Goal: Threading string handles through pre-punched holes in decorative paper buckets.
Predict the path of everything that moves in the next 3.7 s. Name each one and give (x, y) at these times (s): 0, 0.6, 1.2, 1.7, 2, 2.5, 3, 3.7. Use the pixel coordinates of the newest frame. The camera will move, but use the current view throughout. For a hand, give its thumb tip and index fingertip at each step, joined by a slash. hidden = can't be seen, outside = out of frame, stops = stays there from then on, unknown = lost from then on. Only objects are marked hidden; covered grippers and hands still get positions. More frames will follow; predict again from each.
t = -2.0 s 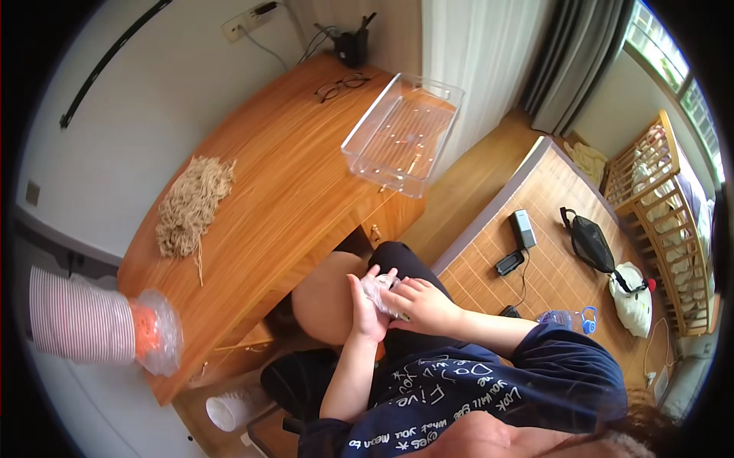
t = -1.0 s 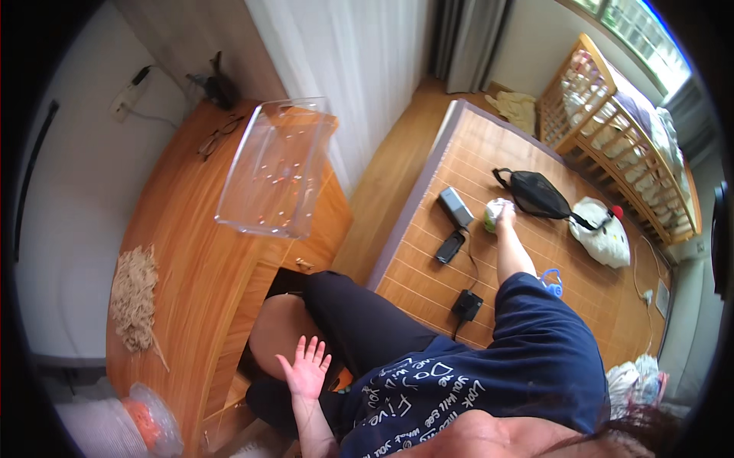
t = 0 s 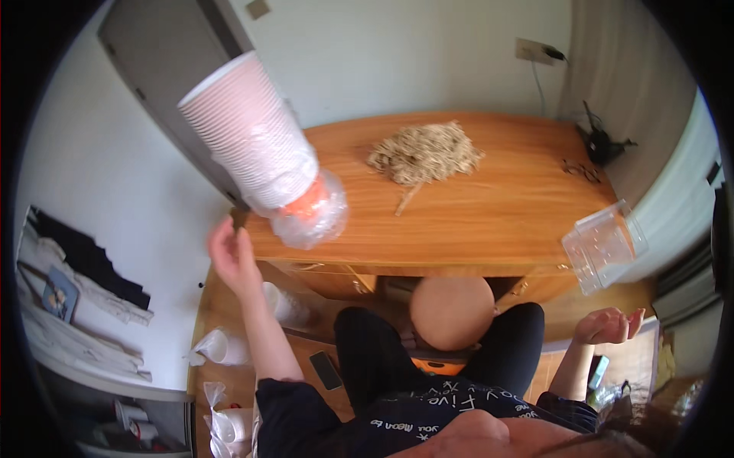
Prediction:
orange paper bucket: (220, 82) (232, 71) (231, 72) (212, 57) outside (449, 200) (465, 240) (462, 238)
piece of beige string: (406, 200) (406, 200) (406, 200) (402, 199) (410, 185) (557, 330) (533, 359) (507, 366)
left hand: (240, 231)/(226, 221) (216, 85)/(223, 90) (223, 86)/(222, 91) (198, 54)/(203, 55) (204, 21)/(209, 11) (414, 240)/(411, 230) (435, 277)/(444, 272) (396, 230)/(414, 229)
right hand: (609, 316)/(626, 316) (429, 213)/(426, 202) (415, 191)/(408, 188) (409, 195)/(408, 193) (422, 183)/(422, 180) (615, 327)/(615, 327) (522, 367)/(523, 352) (506, 375)/(502, 368)

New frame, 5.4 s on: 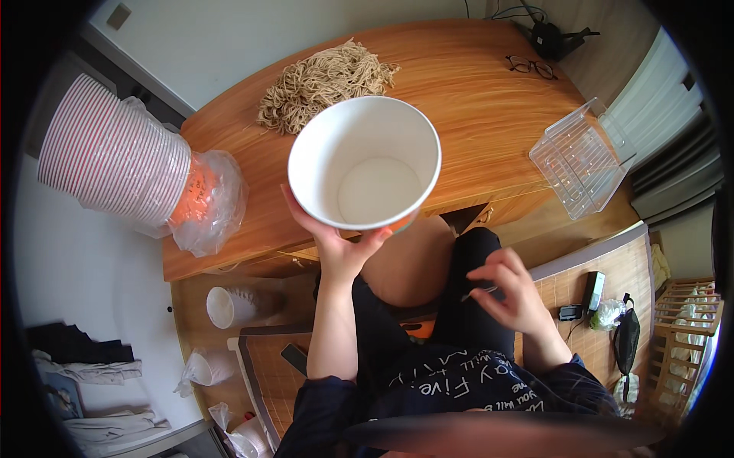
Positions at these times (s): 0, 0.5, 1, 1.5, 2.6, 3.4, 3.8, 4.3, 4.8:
orange paper bucket: (366, 167) (385, 214) (388, 246) (404, 288) (417, 382) (421, 379) (423, 363) (425, 357) (422, 345)
piece of beige string: (470, 295) hidden hidden hidden hidden hidden hidden (509, 307) (581, 259)
left hand: (391, 230)/(279, 190) (401, 295)/(279, 229) (408, 326)/(277, 264) (408, 345)/(297, 285) (346, 378)/(351, 307) (365, 384)/(361, 317) (411, 394)/(367, 383) (407, 398)/(353, 369) (349, 389)/(347, 300)
right hand: (475, 293)/(473, 276) (437, 289)/(423, 270) (442, 323)/(426, 318) (460, 366)/(446, 369) (467, 328)/(455, 308) (465, 314)/(455, 305) (458, 315)/(467, 300) (470, 299)/(475, 288) (490, 308)/(497, 235)

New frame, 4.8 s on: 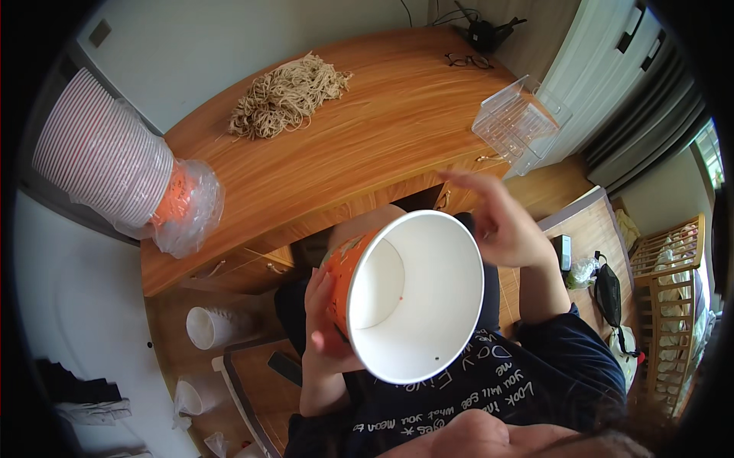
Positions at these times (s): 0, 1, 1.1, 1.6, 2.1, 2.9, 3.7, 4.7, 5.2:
orange paper bucket: (407, 295) (555, 66) (557, 61) (559, 68) (521, 106) (323, 170) (323, 157) (316, 155) (316, 155)
piece of beige string: (536, 193) (589, 148) hidden hidden hidden hidden (402, 243) (369, 247) (369, 297)
left hand: (344, 350)/(330, 266) (487, 265)/(486, 229) (512, 232)/(512, 219) (525, 172)/(526, 171) (461, 180)/(462, 169) (360, 226)/(290, 208) (361, 213)/(287, 197) (364, 252)/(383, 254) (347, 268)/(353, 291)
right hand: (463, 250)/(454, 181) (595, 94)/(563, 60) (596, 92)/(559, 60) (597, 100)/(563, 71) (533, 150)/(557, 86) (374, 207)/(348, 142) (396, 227)/(389, 213) (385, 275)/(388, 269) (380, 297)/(390, 288)

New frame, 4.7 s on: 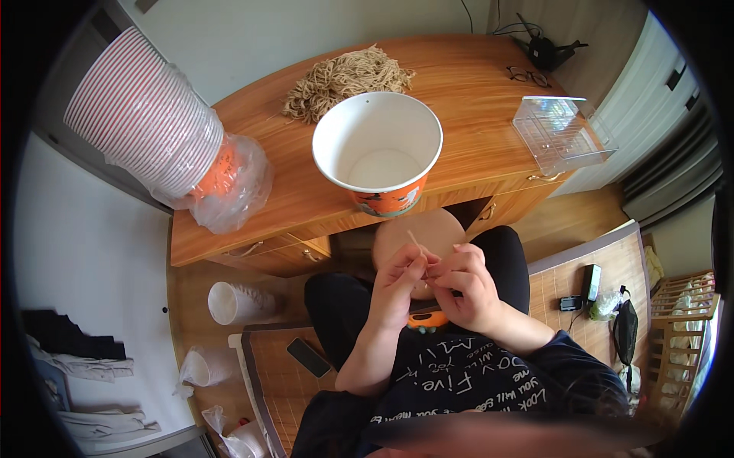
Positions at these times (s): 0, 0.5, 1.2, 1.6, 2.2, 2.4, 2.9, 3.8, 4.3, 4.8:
piece of beige string: (420, 252) (415, 301) (412, 280) (404, 267) (396, 225) (394, 210) (394, 208) (393, 203) stops
left hand: (414, 255)/(431, 260) (400, 270)/(400, 294) (405, 280)/(410, 295) (395, 266)/(404, 271) (395, 233)/(394, 239) (391, 216)/(389, 226) (394, 209)/(392, 217) (395, 208)/(387, 216) (394, 207)/(389, 212) (392, 229)/(392, 221)
right hand: (430, 281)/(438, 277) (423, 302)/(437, 296) (420, 278)/(426, 262) (400, 270)/(392, 257) (422, 227)/(415, 179) (433, 207)/(428, 151) (433, 188)/(426, 138) (396, 178)/(384, 171) (395, 188)/(373, 185) (409, 199)/(400, 186)

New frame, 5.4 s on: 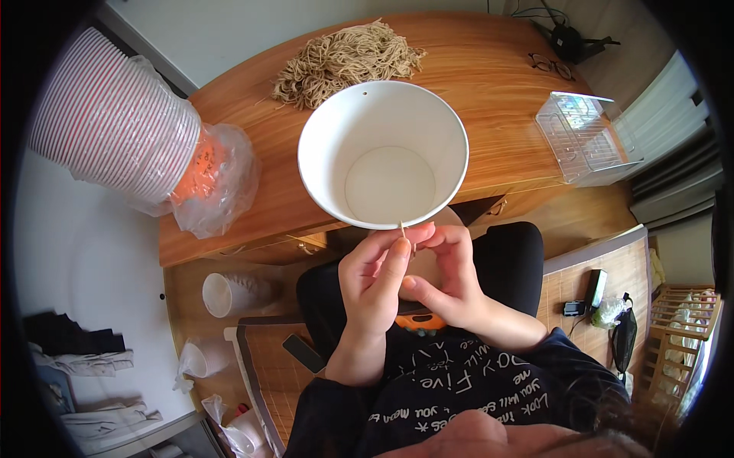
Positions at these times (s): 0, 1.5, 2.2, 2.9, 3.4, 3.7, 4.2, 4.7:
piece of beige string: (404, 235) (407, 232) (409, 239) (403, 234) (393, 234) (384, 238) (390, 231) (395, 238)
left hand: (399, 242)/(418, 230) (402, 246)/(405, 226) (408, 255)/(409, 238) (400, 245)/(398, 236) (388, 236)/(381, 236) (386, 234)/(379, 235) (392, 233)/(384, 236) (395, 242)/(388, 239)
right hand: (404, 281)/(425, 241) (424, 265)/(443, 249) (429, 254)/(446, 238) (423, 250)/(443, 242) (406, 239)/(415, 242) (401, 242)/(391, 235) (403, 244)/(398, 223) (407, 241)/(396, 222)

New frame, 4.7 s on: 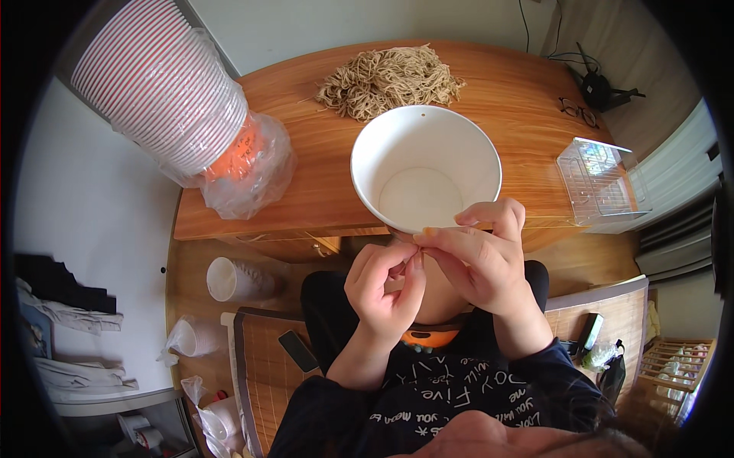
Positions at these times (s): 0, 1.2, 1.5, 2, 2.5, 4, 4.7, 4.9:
piece of beige string: (419, 247) (426, 248) (423, 244) (420, 244) (423, 251) (435, 265) (436, 253) (438, 256)
right hand: (429, 252)/(425, 232) (430, 245)/(458, 240) (430, 245)/(455, 241) (431, 248)/(443, 234) (428, 253)/(444, 242) (443, 246)/(467, 241) (444, 252)/(485, 243) (445, 249)/(486, 249)

